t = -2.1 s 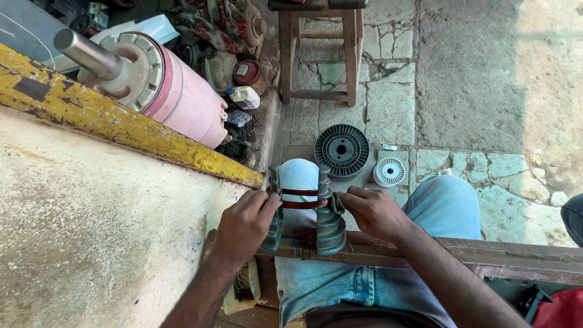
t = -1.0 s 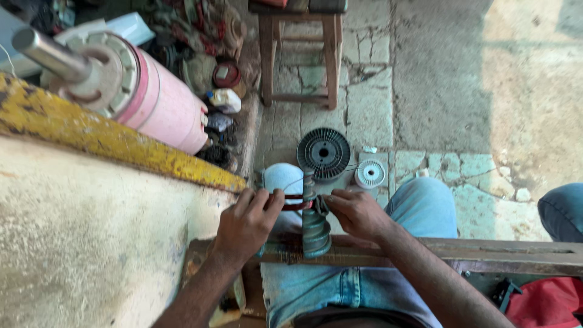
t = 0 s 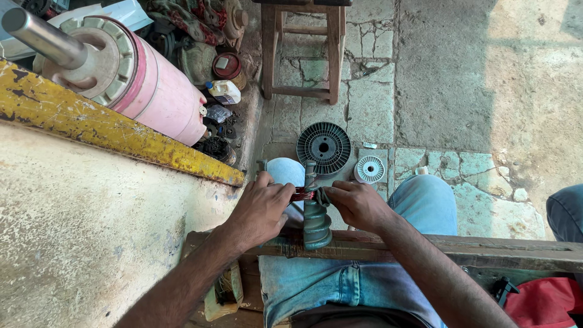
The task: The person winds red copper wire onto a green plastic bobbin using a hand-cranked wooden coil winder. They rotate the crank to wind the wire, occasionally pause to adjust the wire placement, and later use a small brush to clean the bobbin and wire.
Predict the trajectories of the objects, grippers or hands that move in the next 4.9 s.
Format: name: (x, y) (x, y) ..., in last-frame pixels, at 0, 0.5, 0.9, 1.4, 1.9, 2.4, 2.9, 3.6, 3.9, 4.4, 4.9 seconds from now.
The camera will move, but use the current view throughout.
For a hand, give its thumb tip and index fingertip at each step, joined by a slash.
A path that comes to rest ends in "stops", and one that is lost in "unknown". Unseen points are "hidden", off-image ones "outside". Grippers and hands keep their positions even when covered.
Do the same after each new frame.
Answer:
wooden coil winder with green stepped bobbins and red wire: (317, 239) (324, 244) (324, 241) (317, 240) (311, 247) (309, 243) (305, 242) (308, 245) (308, 245) (303, 242) (312, 231)
small dark cloth pad: (322, 197) (330, 200) (328, 204) (320, 200) (315, 209) (312, 206) (307, 204) (310, 205) (309, 205) (304, 203) (313, 193)
left hand: (282, 216)/(288, 190) (296, 215)/(293, 197) (279, 202)/(291, 192) (276, 216)/(282, 211) (286, 210)/(273, 220) (293, 150)/(298, 155) (258, 204)/(257, 185) (271, 223)/(269, 209) (283, 223)/(271, 205) (275, 222)/(271, 209) (285, 215)/(282, 202)
right hand: (333, 199)/(323, 190) (338, 205)/(330, 197) (339, 208)/(331, 195) (330, 205)/(323, 191) (326, 214)/(318, 199) (322, 212)/(315, 198) (317, 211)/(310, 195) (320, 212)/(313, 197) (319, 212)/(311, 196) (314, 209)/(307, 195) (322, 199)/(315, 185)

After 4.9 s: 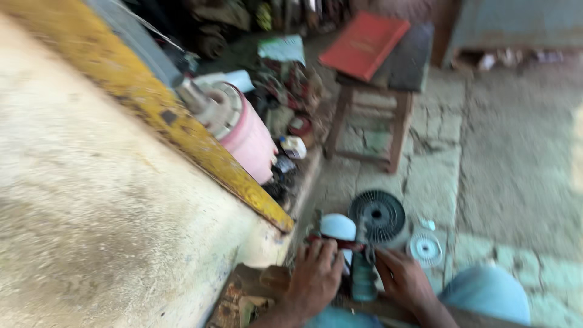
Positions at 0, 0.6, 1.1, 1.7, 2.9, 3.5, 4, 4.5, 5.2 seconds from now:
wooden coil winder with green stepped bobbins and red wire: (363, 293) (363, 290) (359, 302) (363, 295) (358, 288) (356, 290) (353, 287) (346, 291) (342, 284)
small dark cloth pad: (369, 254) (372, 257) (368, 262) (373, 255) (365, 248) (362, 250) (360, 247) (352, 250) (347, 243)
left hand: (338, 268)/(338, 254) (335, 220)/(337, 228) (328, 238)/(324, 213) (328, 252)/(337, 238) (337, 250)/(335, 237) (332, 261)/(330, 242) (328, 234)/(322, 237) (319, 243)/(323, 235) (313, 250)/(316, 241)
right hand: (378, 263)/(373, 247) (381, 264)/(375, 251) (377, 270)/(371, 254) (381, 262)/(377, 252) (373, 255)/(369, 244) (371, 256)/(366, 246) (368, 255)/(364, 245) (360, 258)/(356, 245) (355, 251)/(352, 239)

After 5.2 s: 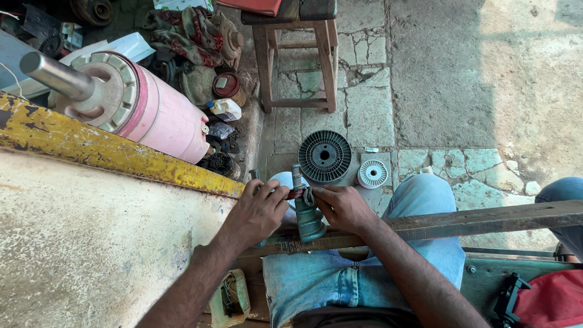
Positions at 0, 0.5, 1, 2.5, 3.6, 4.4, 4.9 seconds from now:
wooden coil winder with green stepped bobbins and red wire: (312, 235) (312, 236) (313, 237) (311, 240) (325, 241) (319, 233) (317, 233)
left hand: (277, 213)/(279, 204) (284, 227)/(282, 220) (284, 184)/(278, 179) (288, 218)/(274, 210) (328, 250)/(324, 224) unknown

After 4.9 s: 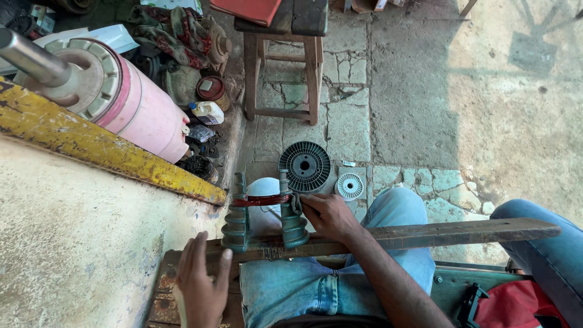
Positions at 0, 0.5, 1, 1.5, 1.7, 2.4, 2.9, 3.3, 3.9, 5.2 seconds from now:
wooden coil winder with green stepped bobbins and red wire: (295, 242) (298, 243) (302, 235) (308, 86) (386, 4) (498, 15) (448, 3) (355, 130) (272, 178) (287, 189)
small dark cloth pad: (296, 204) (308, 213) (311, 208) (373, 51) (387, 48) (473, 26) outside (416, 188) (329, 226) (331, 240)
left hand: (227, 250)/(208, 233) (234, 250)/(213, 239) (227, 236)/(213, 229) (118, 98)/(63, 17) (260, 85)/outside (507, 83)/outside (429, 99)/outside (302, 270)/(301, 124) (263, 282)/(273, 221) (281, 264)/(288, 219)
right hand: (304, 207)/(299, 196) (313, 245)/(316, 205) (331, 243)/(317, 200) (344, 119)/(365, 72) (347, 59)/outside outside outside (427, 188)/(404, 210) (332, 243)/(320, 230) (335, 246)/(329, 248)

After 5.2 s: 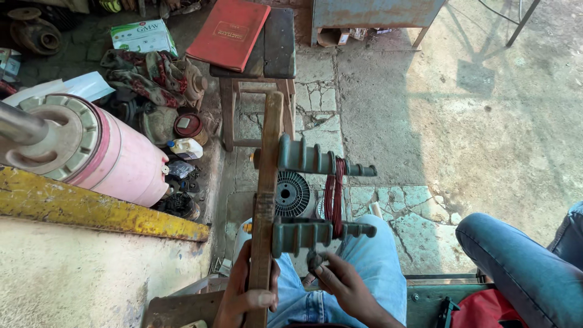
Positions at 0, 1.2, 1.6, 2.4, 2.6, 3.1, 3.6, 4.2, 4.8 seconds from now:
wooden coil winder with green stepped bobbins and red wire: (269, 219) (276, 221) (249, 221) (250, 223) (250, 224) (216, 216) (258, 222) (249, 211) (236, 204)
small dark cloth pad: (315, 262) (333, 117) (327, 298) (353, 155) (310, 108) (319, 308) (354, 76) (339, 277) (282, 301)
left hand: (268, 295)/(271, 247) (277, 295)/(260, 236) (257, 279)/(243, 236) (262, 304)/(250, 235) (260, 309)/(245, 239) (234, 279)/(213, 237) (267, 293)/(252, 232) (255, 260)/(244, 231) (252, 264)/(227, 216)
right hand: (319, 268)/(314, 271) (342, 133)/(329, 134) (349, 313)/(348, 307) (386, 137)/(363, 135) (346, 118)/(330, 112) (343, 318)/(342, 310) (382, 91)/(372, 82) (364, 272)/(342, 275) (292, 290)/(285, 289)

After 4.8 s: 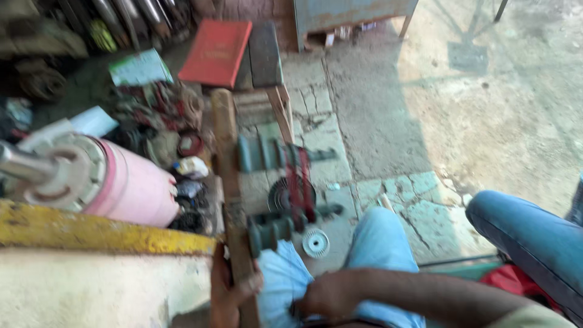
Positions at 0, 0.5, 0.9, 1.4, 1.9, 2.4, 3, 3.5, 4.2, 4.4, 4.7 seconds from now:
wooden coil winder with green stepped bobbins and red wire: (241, 219) (280, 224) (248, 224) (263, 232) (264, 226) (247, 214) (254, 198) (233, 193) (255, 201) (270, 213) (252, 216)
small dark cloth pad: (299, 308) (330, 87) (339, 314) (325, 296) (313, 278) (308, 226) (288, 204) (293, 212) (423, 148) (370, 34) (300, 249)
left hand: (263, 275)/(235, 231) (286, 289)/(266, 237) (260, 275)/(248, 243) (255, 251)/(256, 234) (272, 271)/(256, 242) (261, 261)/(245, 235) (263, 235)/(250, 219) (249, 243)/(238, 214) (267, 258)/(254, 220) (275, 270)/(264, 221) (256, 261)/(254, 222)
right hand: (307, 297)/(301, 296) (342, 106)/(330, 103) (367, 317)/(358, 309) (309, 215)/(304, 213) (324, 281)/(323, 275) (311, 236)/(314, 237) (298, 209)/(303, 208) (306, 220)/(320, 216) (425, 158)/(399, 144) (400, 51)/(385, 57) (314, 242)/(312, 242)

